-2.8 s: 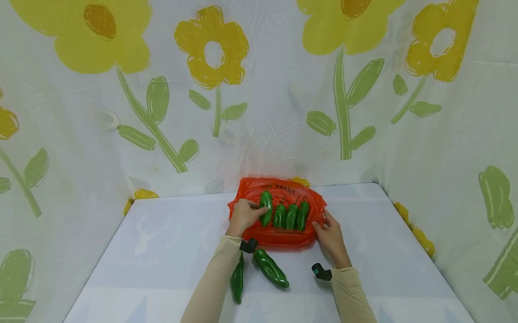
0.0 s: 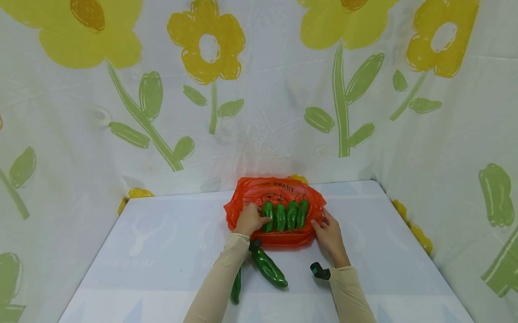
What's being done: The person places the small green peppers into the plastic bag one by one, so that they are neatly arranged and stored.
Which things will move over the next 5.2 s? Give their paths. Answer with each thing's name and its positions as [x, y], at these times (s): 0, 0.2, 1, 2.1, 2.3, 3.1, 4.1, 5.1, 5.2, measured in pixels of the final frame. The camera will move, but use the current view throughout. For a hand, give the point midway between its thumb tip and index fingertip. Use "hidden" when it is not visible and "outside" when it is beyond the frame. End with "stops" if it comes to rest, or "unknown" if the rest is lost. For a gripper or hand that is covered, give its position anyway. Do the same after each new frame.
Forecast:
left hand: [265, 219] [265, 220] [253, 202] [225, 225] [222, 232] [220, 254] [231, 264] stops

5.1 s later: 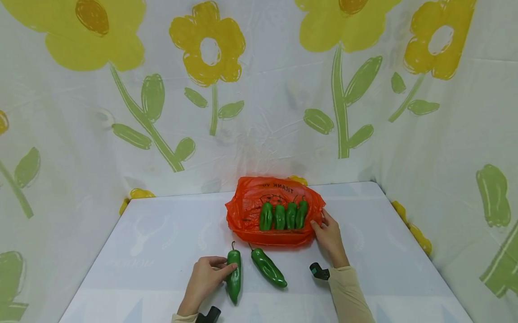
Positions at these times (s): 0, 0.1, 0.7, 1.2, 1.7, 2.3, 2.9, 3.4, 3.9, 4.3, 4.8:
small green pepper: [234, 275] [233, 274] [228, 269] [226, 267] [227, 262] [230, 254] [234, 245] [236, 237] [238, 230] [240, 224] [242, 217]
left hand: [230, 264] [229, 264] [224, 259] [222, 255] [223, 250] [226, 243] [231, 234] [233, 227] [234, 220] [237, 215] [239, 208]

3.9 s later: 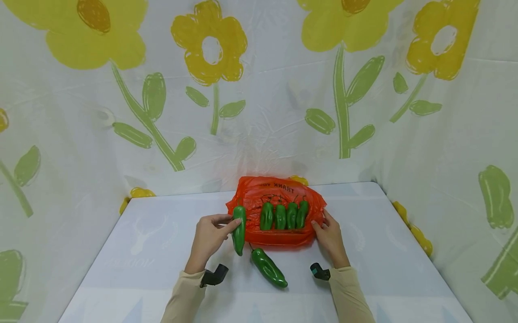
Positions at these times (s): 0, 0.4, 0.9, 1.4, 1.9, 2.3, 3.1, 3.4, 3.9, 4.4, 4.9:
small green pepper: [239, 230] [241, 224] [243, 217] [247, 209] [251, 206] [253, 206] [256, 207] [256, 208] [257, 211] stops
left hand: [235, 220] [237, 215] [240, 208] [244, 201] [248, 198] [250, 198] [254, 200] [256, 201] [256, 204] [255, 209] [254, 213]

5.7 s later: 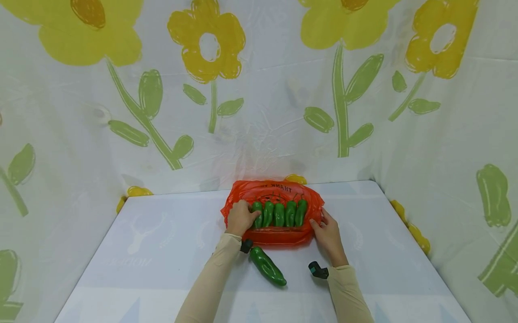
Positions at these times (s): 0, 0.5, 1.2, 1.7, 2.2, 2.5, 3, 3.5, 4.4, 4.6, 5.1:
left hand: [255, 217] [256, 217] [254, 214] [253, 203] [248, 203] [245, 207] [241, 216] [242, 227] [248, 247] [250, 251] [252, 257]

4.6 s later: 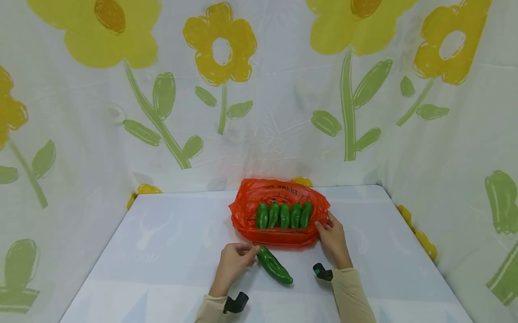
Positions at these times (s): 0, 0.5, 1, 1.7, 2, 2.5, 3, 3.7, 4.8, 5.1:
small green pepper with a groove: [274, 266] [274, 266] [275, 266] [275, 265] [272, 266] [266, 267] [261, 268] [249, 268] [239, 258] [237, 253]
left hand: [255, 251] [258, 257] [264, 258] [264, 258] [262, 257] [256, 256] [252, 256] [239, 254] [228, 245] [227, 239]

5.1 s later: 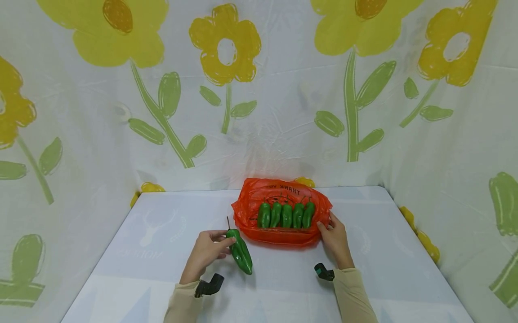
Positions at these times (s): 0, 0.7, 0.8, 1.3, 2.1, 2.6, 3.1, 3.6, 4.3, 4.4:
small green pepper with a groove: [240, 251] [238, 240] [238, 237] [239, 227] [241, 214] [243, 210] [245, 207] [247, 206] [251, 209] [252, 210]
left hand: [230, 237] [228, 225] [229, 223] [231, 213] [233, 200] [235, 196] [238, 194] [240, 192] [249, 196] [250, 197]

